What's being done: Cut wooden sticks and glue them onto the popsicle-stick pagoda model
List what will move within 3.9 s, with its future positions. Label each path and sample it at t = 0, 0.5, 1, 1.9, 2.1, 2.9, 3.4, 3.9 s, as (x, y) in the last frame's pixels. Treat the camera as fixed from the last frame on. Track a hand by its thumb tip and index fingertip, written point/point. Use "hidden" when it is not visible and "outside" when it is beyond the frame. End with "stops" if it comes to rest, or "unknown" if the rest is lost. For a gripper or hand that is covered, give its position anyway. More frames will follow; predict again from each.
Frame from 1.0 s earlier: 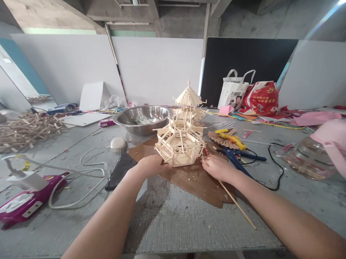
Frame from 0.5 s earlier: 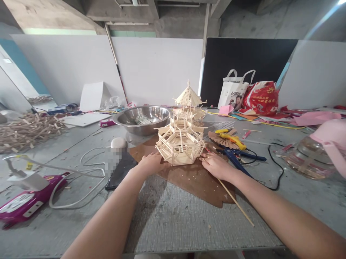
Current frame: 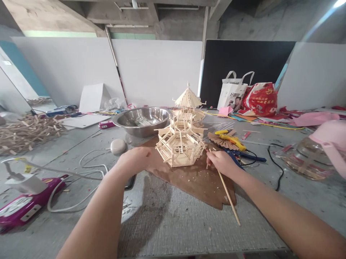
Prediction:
long wooden stick: (226, 190) (213, 195) (194, 169) (188, 165) stops
left hand: (150, 157)/(149, 160) (216, 188)/(215, 191) (199, 162)/(198, 171) (192, 158)/(192, 164) (191, 158)/(192, 163) (189, 156)/(190, 161) (187, 155)/(190, 157) (186, 155)/(189, 157)
right hand: (208, 153)/(210, 165) (207, 151)/(202, 162) (199, 159)/(197, 170) (194, 165)/(193, 171) (192, 167)/(193, 174) (187, 180)/(192, 188) stops

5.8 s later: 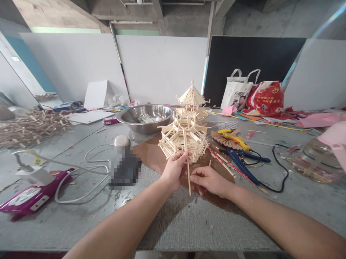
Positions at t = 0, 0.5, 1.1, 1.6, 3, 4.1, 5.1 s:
long wooden stick: (188, 163) (188, 163) (188, 163) (188, 163) (191, 161) (196, 153) (198, 156)
blue cutting pliers: (239, 159) (239, 159) (239, 159) (239, 159) (236, 155) (209, 155) (206, 160)
left hand: (189, 152)/(191, 155) (189, 152)/(190, 155) (190, 152)/(190, 155) (189, 152)/(190, 155) (196, 156)/(195, 160) (198, 157)/(195, 164) (199, 158)/(194, 167)
right hand: (188, 177)/(193, 186) (188, 178)/(193, 187) (188, 177)/(193, 186) (189, 178)/(193, 186) (238, 158)/(233, 151) (214, 165)/(206, 150) (210, 170)/(204, 158)

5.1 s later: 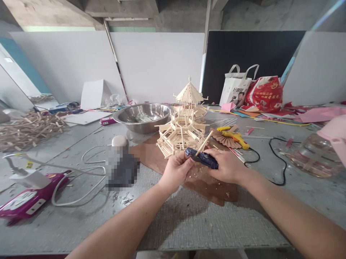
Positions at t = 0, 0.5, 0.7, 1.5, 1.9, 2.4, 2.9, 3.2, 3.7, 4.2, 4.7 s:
left hand: (197, 157)/(192, 166) (196, 158)/(192, 166) (194, 158)/(194, 164) (197, 158)/(200, 164) (194, 159)/(195, 167) (196, 159)/(200, 166) (194, 161)/(196, 166) (198, 160)/(201, 167) (193, 160)/(195, 165) (197, 159)/(198, 168) (195, 160)/(196, 163)

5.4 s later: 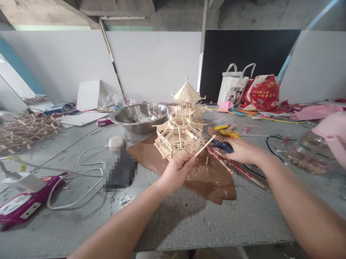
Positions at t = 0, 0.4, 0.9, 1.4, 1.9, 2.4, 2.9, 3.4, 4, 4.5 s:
long wooden stick: (195, 156) (197, 162) (196, 163) (196, 165) (196, 164) (196, 164) (194, 163) (199, 169) (197, 161) (189, 161)
blue cutting pliers: (224, 147) (230, 152) (234, 155) stops
left hand: (194, 160)/(197, 164) (194, 165)/(195, 169) (194, 166)/(192, 169) (194, 168)/(192, 171) (192, 168)/(190, 173) (192, 168)/(191, 172) (191, 167)/(187, 173) (198, 171)/(195, 175) (194, 166)/(193, 166) (194, 162)/(193, 162)
right hand: (225, 154)/(222, 145) (221, 152)/(224, 145) (201, 162)/(203, 164) (201, 164)/(204, 167) (201, 164)/(205, 168) (201, 165)/(205, 169) (199, 164)/(203, 169) (203, 169)/(208, 173) (201, 162)/(208, 168) (200, 157)/(197, 159)

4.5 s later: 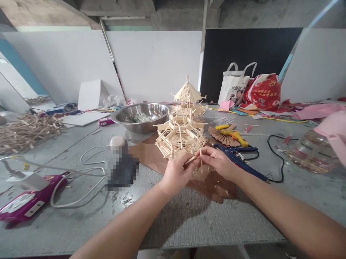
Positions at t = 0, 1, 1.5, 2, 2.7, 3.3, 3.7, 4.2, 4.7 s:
long wooden stick: (190, 160) (195, 163) (192, 163) (192, 163) (194, 159) (200, 166) (196, 162) (190, 154) (191, 157)
blue cutting pliers: (235, 155) (230, 154) (232, 152) (234, 150) (223, 141) (220, 144) (233, 134) (213, 146) (211, 155)
left hand: (195, 161)/(194, 161) (192, 166)/(191, 170) (191, 166)/(191, 168) (191, 164)/(193, 163) (194, 161)/(198, 162) (198, 169)/(195, 175) (196, 165)/(196, 171) (188, 157)/(189, 160) (189, 160)/(190, 159)
right hand: (201, 157)/(198, 158) (229, 166)/(225, 146) unknown

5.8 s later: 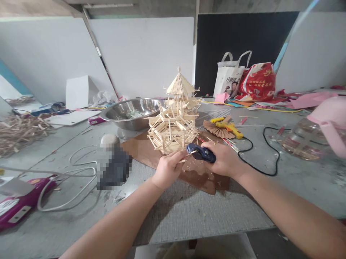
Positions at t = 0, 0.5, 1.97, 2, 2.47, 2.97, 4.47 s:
left hand: (183, 159)/(190, 154) (183, 161)/(191, 155) (182, 160)/(191, 153) (183, 160)/(191, 154) (185, 161)/(192, 155) (184, 162)/(193, 154) (191, 164)/(194, 155)

